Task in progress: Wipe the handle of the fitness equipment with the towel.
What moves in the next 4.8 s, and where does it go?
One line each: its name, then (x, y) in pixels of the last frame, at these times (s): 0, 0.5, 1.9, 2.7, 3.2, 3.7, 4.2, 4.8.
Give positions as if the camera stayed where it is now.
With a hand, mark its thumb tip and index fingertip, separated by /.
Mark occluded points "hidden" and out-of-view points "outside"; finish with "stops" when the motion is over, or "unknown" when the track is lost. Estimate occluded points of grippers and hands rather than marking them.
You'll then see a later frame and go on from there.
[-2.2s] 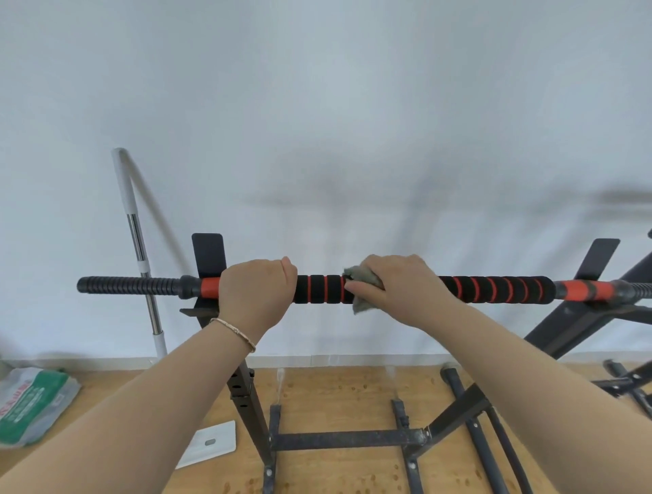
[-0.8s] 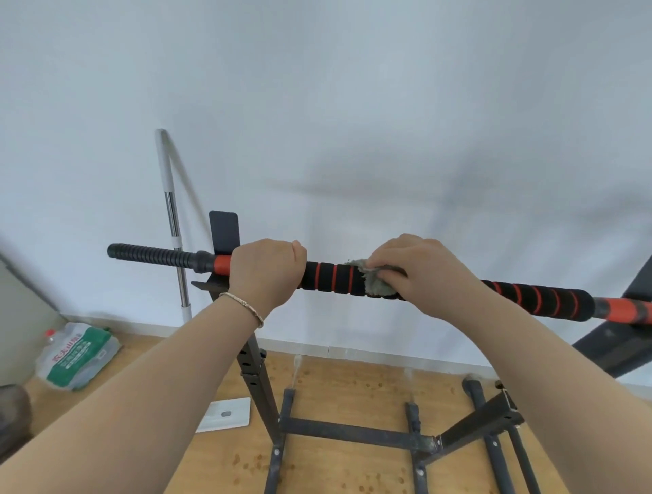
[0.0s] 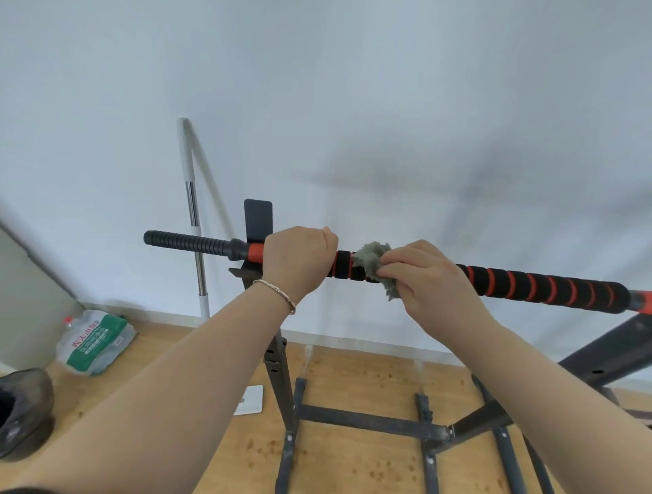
small gray-green towel: (375, 265) (374, 263) (371, 258) (385, 257) (361, 250) (349, 249) (417, 251) (464, 254)
left hand: (307, 248)/(321, 229) (310, 249)/(322, 230) (298, 241)/(306, 241) (293, 253)/(316, 248) (297, 254)/(318, 248) (294, 251)/(308, 255) stops
right hand: (402, 279)/(384, 276) (361, 266)/(378, 259) (380, 254)/(383, 261) (395, 249)/(403, 265) (368, 266)/(372, 269) (351, 241)/(367, 258) (423, 246)/(437, 262) (467, 245)/(480, 262)

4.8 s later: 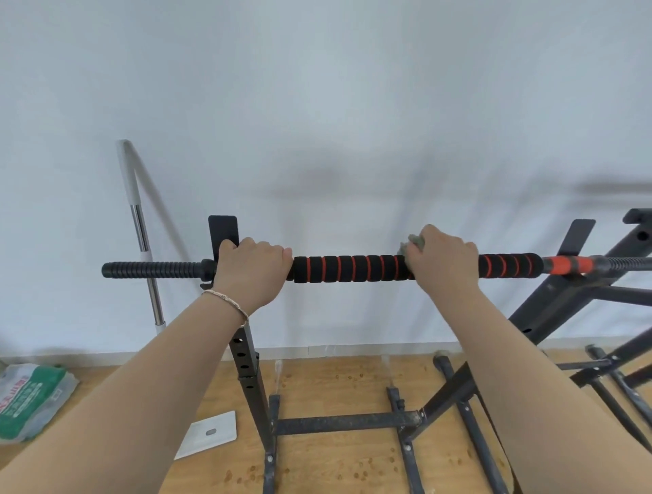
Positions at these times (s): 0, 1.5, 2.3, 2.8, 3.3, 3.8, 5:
small gray-green towel: (413, 245) (365, 267) (365, 249) (384, 258) (391, 254) hidden (456, 244)
left hand: (265, 262)/(273, 263) (301, 264)/(304, 267) (304, 255)/(303, 267) (325, 259)/(335, 260) (329, 259)/(334, 269) (351, 258)/(359, 262) (371, 265)/(384, 267)
right hand: (414, 237)/(426, 250) (363, 256)/(364, 251) (365, 224)/(378, 243) (377, 249)/(393, 263) (388, 233)/(400, 244) (411, 246)/(419, 263) (453, 216)/(463, 249)

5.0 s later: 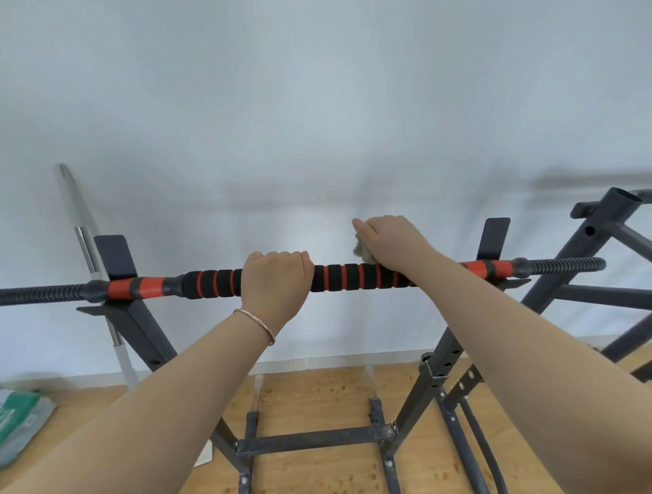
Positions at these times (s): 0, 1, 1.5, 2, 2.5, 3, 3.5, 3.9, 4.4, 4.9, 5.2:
small gray-green towel: (364, 251) (372, 263) (379, 261) (380, 273) (382, 285) (377, 261) (300, 273) (312, 272) (327, 272) (326, 246) (312, 230)
left hand: (276, 278)/(287, 279) (278, 274)/(298, 253) (291, 263)/(279, 287) (252, 286)/(261, 281) (278, 270)/(291, 264) (276, 275)/(289, 274) (211, 279)/(224, 275) (195, 289)/(210, 292) (216, 272)/(230, 264) (210, 292)/(220, 286) (199, 226)/(223, 245)
right hand: (359, 222)/(371, 256) (365, 236)/(376, 263) (373, 236)/(384, 262) (359, 261)/(363, 267) (374, 259)/(381, 278) (376, 240)/(380, 254) (288, 254)/(302, 268) (281, 255)/(288, 255) (316, 239)/(328, 270) (316, 220)/(328, 256) (309, 205)/(301, 225)

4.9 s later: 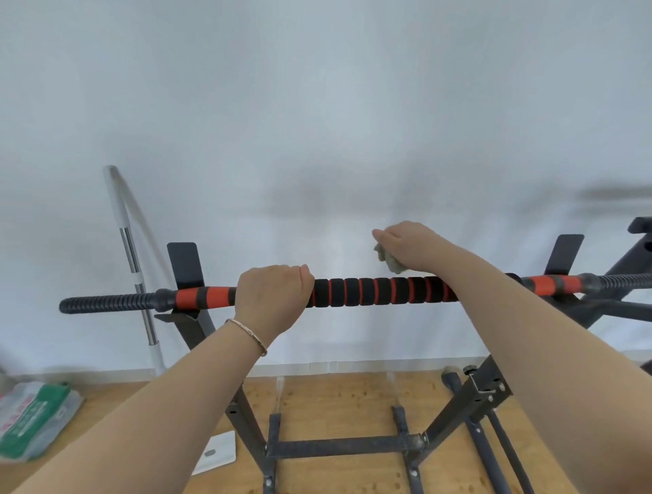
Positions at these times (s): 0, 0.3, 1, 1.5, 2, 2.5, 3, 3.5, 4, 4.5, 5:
small gray-green towel: (390, 258) (380, 242) (299, 281) (299, 287) (329, 229) (293, 273) (310, 248) (222, 257) (175, 291) (175, 308) (185, 308)
left hand: (275, 301)/(288, 296) (272, 236)/(291, 255) (253, 280)/(261, 277) (242, 299)/(247, 296) (245, 290)/(254, 285) (241, 288)/(249, 284) (241, 281)/(249, 269) (189, 259)/(197, 265) (131, 289)/(135, 287) (114, 328)/(119, 325) (127, 349)/(132, 346)
right hand: (380, 231)/(393, 268) (378, 217)/(368, 236) (294, 273)/(292, 277) (285, 272)/(303, 282) (328, 203)/(323, 232) (294, 275)/(303, 279) (317, 222)/(310, 246) (227, 242)/(237, 245) (203, 283)/(206, 285) (212, 322)/(199, 303) (227, 323)/(215, 317)

